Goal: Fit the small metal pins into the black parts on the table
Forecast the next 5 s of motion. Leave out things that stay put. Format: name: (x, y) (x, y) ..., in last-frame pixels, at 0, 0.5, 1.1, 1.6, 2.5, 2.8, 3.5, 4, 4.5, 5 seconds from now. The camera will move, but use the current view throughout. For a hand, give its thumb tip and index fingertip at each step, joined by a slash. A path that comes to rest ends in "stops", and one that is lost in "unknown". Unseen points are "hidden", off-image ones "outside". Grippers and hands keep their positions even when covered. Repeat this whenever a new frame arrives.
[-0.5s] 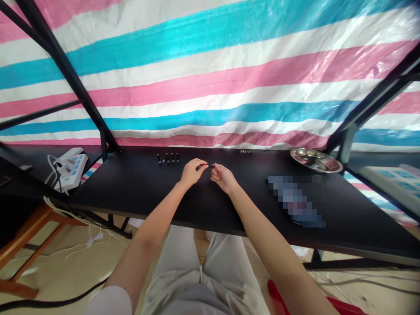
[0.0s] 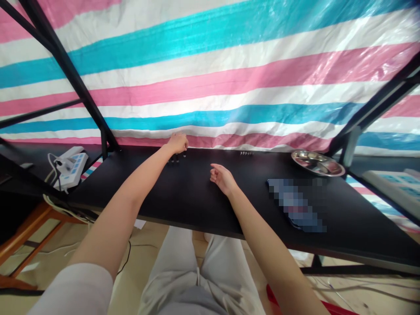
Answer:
black pen-like part: (185, 151) (184, 153) (184, 152) (183, 156) (183, 156) (183, 156) hidden hidden (199, 167) (203, 170)
clear plastic tube cap: (185, 156) (183, 159) (184, 160) (183, 161) (183, 161) (183, 161) hidden hidden (206, 165) (209, 169)
left hand: (185, 148)/(187, 149) (184, 154)/(184, 154) (185, 152)/(185, 151) (201, 174)/(202, 167) (203, 180)/(205, 173) (203, 180)/(205, 174) (187, 166)/(182, 148) (186, 160)/(188, 158) (197, 166)/(198, 164) (201, 169)/(202, 167)
right hand: (213, 165)/(214, 166) (212, 165)/(212, 166) (213, 166)/(213, 166) (212, 174)/(211, 166) unknown

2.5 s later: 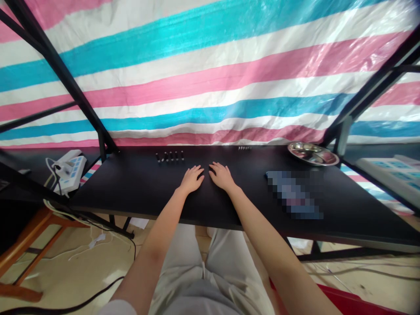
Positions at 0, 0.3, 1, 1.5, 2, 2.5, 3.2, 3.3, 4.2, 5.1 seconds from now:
black pen-like part: (182, 154) (182, 154) hidden hidden (199, 164) (203, 166) (202, 166) (202, 166) (199, 165) (196, 163)
clear plastic tube cap: (183, 158) (183, 158) hidden hidden (206, 162) (209, 165) (208, 165) (208, 165) (206, 165) (204, 162)
left hand: (203, 176)/(205, 170) (204, 176)/(205, 170) (186, 163)/(181, 146) (185, 157)/(187, 155) (197, 163)/(198, 161) (201, 166)/(202, 163) (199, 165)/(199, 167) (198, 164)/(199, 169) (195, 160)/(197, 172) (192, 159)/(193, 167)

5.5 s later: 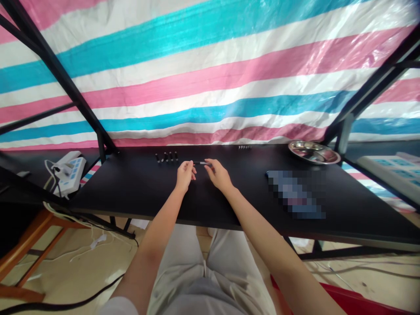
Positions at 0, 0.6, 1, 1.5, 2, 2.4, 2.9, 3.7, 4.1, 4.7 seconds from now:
black pen-like part: (197, 164) (197, 163) (199, 167) (200, 168) (202, 169) (217, 153) (222, 147) stops
clear plastic tube cap: (204, 163) (206, 163) (203, 165) (204, 168) (205, 170) (221, 154) (226, 147) (227, 150) (227, 151) hidden
left hand: (193, 160)/(194, 166) (193, 161)/(193, 167) (203, 170)/(201, 170) (201, 170)/(202, 168) (201, 171)/(201, 169) (199, 171)/(202, 168) (200, 172)/(203, 170) (200, 172)/(203, 170) (199, 172)/(203, 170) (184, 165)/(177, 153)
right hand: (207, 167)/(205, 161) (211, 166)/(209, 165) (206, 168)/(203, 166) (204, 170)/(202, 169) (204, 173)/(201, 173) (216, 155)/(218, 156) (223, 149)/(224, 150) (226, 152)/(225, 152) (225, 153)/(226, 151) (222, 156)/(224, 154)

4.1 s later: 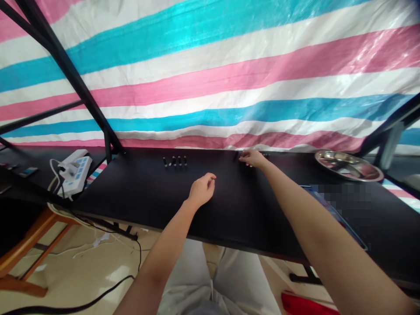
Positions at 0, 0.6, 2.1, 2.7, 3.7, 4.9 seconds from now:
black pen-like part: (185, 158) (185, 158) (213, 177) (212, 175) (211, 179) (236, 159)
clear plastic tube cap: (186, 164) hidden (220, 177) (220, 173) (213, 174) (241, 159)
left hand: (212, 182)/(216, 179) (195, 172)/(187, 158) (214, 176)/(212, 174) (212, 173)/(210, 172) (214, 176)/(211, 177) (208, 176)/(212, 178)
right hand: (239, 160)/(240, 157) (240, 166)/(241, 162) (223, 174)/(222, 182) (224, 174)/(223, 178) (216, 180)/(214, 179) (235, 160)/(236, 161)

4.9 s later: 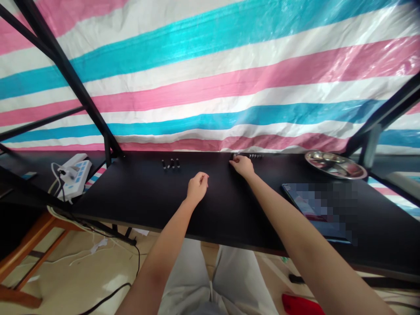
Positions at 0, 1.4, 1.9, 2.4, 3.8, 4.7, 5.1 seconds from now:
black pen-like part: (177, 161) (177, 161) (177, 161) (177, 162) (214, 178) (209, 177) (208, 176)
clear plastic tube cap: (178, 166) (178, 166) (178, 166) hidden (220, 178) (217, 176) (218, 170)
left hand: (205, 177)/(209, 179) (206, 179)/(209, 179) (205, 179)/(209, 179) (189, 169)/(176, 158) (214, 178)/(210, 176) (206, 172)/(204, 177) (208, 173)/(205, 176)
right hand: (231, 162)/(232, 163) (236, 164)/(237, 164) (238, 165)/(239, 164) (234, 169)/(232, 167) (222, 174)/(223, 183) (216, 180)/(213, 177) (222, 174)/(220, 171)

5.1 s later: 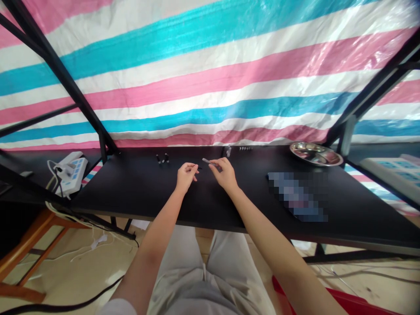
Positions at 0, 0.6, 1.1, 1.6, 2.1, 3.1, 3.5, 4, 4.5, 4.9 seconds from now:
black pen-like part: (199, 167) (201, 171) (223, 157) (224, 156) (224, 155) hidden hidden hidden hidden hidden
clear plastic tube cap: (207, 161) (205, 171) (227, 156) stops
black pen-like part: (166, 157) (166, 157) (166, 157) (166, 157) (166, 157) (166, 157) (168, 158) (191, 164) (203, 169) (203, 168)
clear plastic tube cap: (167, 161) (167, 161) (167, 161) (167, 161) (167, 161) hidden hidden (195, 168) (209, 169) (210, 166)
left hand: (198, 165)/(196, 167) (198, 166)/(199, 167) (195, 170)/(195, 168) (196, 171)/(196, 168) (197, 171)/(197, 169) (174, 161)/(162, 160) (175, 157)/(167, 154) (190, 159)/(192, 162) (206, 171)/(205, 167) (204, 170)/(202, 167)
right hand: (211, 165)/(209, 163) (202, 174)/(200, 173) (223, 158)/(224, 159) (223, 159)/(223, 159) (227, 158)/(229, 158) (217, 165)/(215, 165) (217, 165)/(214, 165) (212, 165)/(210, 166) (209, 165)/(214, 174) (212, 163)/(214, 172)

